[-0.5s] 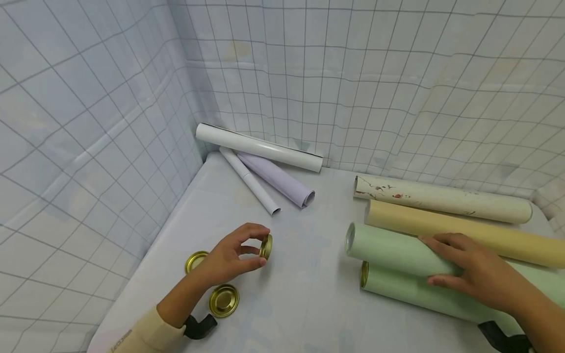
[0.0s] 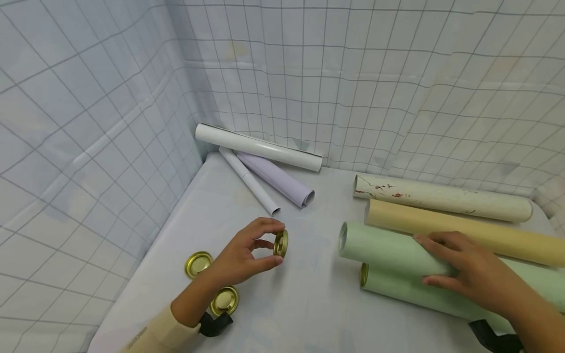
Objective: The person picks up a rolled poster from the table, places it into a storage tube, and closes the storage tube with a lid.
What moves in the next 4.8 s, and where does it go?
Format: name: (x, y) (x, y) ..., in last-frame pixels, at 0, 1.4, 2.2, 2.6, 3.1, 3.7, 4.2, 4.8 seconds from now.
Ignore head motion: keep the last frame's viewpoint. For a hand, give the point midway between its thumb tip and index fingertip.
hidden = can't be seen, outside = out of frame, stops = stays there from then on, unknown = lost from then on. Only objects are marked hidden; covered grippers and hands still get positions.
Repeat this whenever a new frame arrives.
light green storage tube: (454, 263) (443, 274) (440, 277) stops
gold metal lid: (281, 244) (320, 250) (318, 257) (316, 260) stops
left hand: (275, 245) (313, 252) (312, 258) (311, 260) stops
right hand: (408, 262) (401, 271) (398, 277) (397, 278) (394, 281) (391, 281) stops

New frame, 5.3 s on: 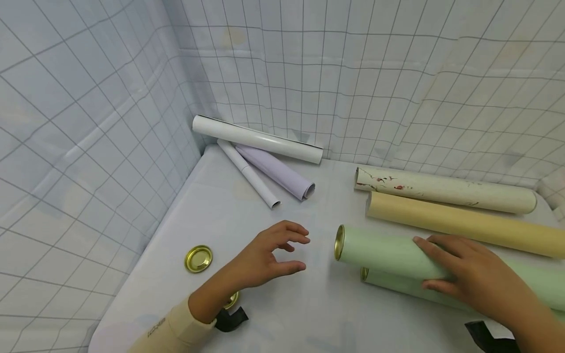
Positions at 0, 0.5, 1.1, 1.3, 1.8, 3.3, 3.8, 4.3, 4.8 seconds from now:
light green storage tube: (456, 266) (471, 252) (466, 252) (459, 254) (447, 260) (451, 250) (464, 245) stops
gold metal lid: (340, 242) (364, 230) (358, 234) (349, 240) (330, 246) (335, 235) (365, 218) (367, 232) (367, 227)
left hand: (298, 256) (280, 250) (285, 248) (296, 248) (323, 249) (315, 243) (280, 230) (262, 210) (255, 194)
right hand: (409, 263) (424, 251) (421, 249) (414, 252) (400, 260) (398, 248) (418, 237) (418, 241) (433, 210)

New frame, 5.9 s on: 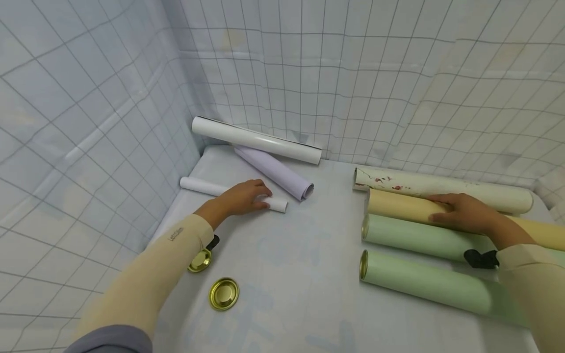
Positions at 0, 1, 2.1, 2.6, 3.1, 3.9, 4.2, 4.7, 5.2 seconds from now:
thin white rolled poster: (234, 194) (236, 193) (254, 199) (272, 205) (276, 210) (287, 222) (295, 221) (300, 219) (312, 224)
yellow storage tube: (464, 218) (463, 217) (457, 218) (453, 227) (444, 237) (431, 244) (438, 245) stops
left hand: (261, 202) (232, 193) (245, 201) (260, 208) (271, 214) (295, 230) (265, 215) (235, 211) (251, 215)
right hand: (417, 207) (417, 210) (421, 219) (416, 230) (404, 240) (391, 246) (401, 248) (408, 250) (406, 251)

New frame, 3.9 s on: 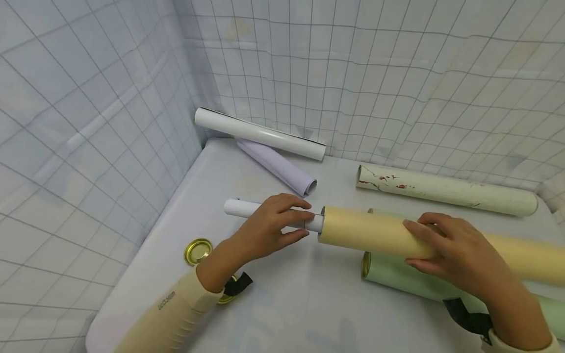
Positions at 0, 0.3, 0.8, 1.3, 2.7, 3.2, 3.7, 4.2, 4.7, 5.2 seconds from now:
thin white rolled poster: (294, 218) (302, 217) (306, 216) (320, 221) hidden hidden hidden hidden hidden hidden
yellow storage tube: (441, 243) (449, 245) (452, 245) (451, 246) (444, 252) stops
gold metal lid: (224, 293) (224, 293) (224, 293) (224, 293) (224, 293) (224, 293) (227, 286) (232, 288) (231, 294) (232, 283)
left hand: (300, 226) (270, 210) (239, 205) (255, 210) (259, 249) (234, 282) (228, 290) (230, 291) (234, 294) (232, 287)
right hand: (398, 245) (409, 247) (416, 249) (414, 250) (401, 253) (405, 255) stops

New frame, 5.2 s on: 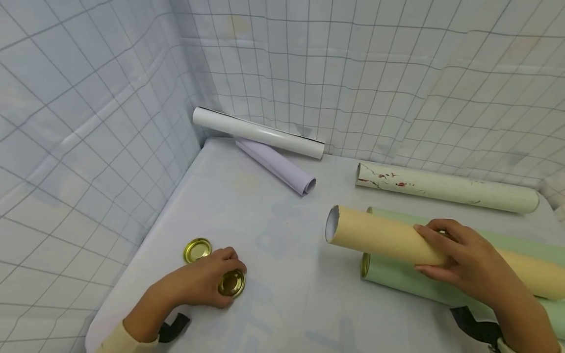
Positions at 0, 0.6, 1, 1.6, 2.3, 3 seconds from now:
yellow storage tube: (448, 251) (443, 252) (443, 255) (435, 259) (434, 256) (461, 226)
gold metal lid: (230, 282) (258, 243) (284, 232) (312, 241) (312, 241) (351, 209)
left hand: (231, 286) (256, 246) (279, 233) (305, 241) (306, 242) (277, 236)
right hand: (407, 251) (402, 252) (400, 254) (391, 258) (390, 257) (421, 228)

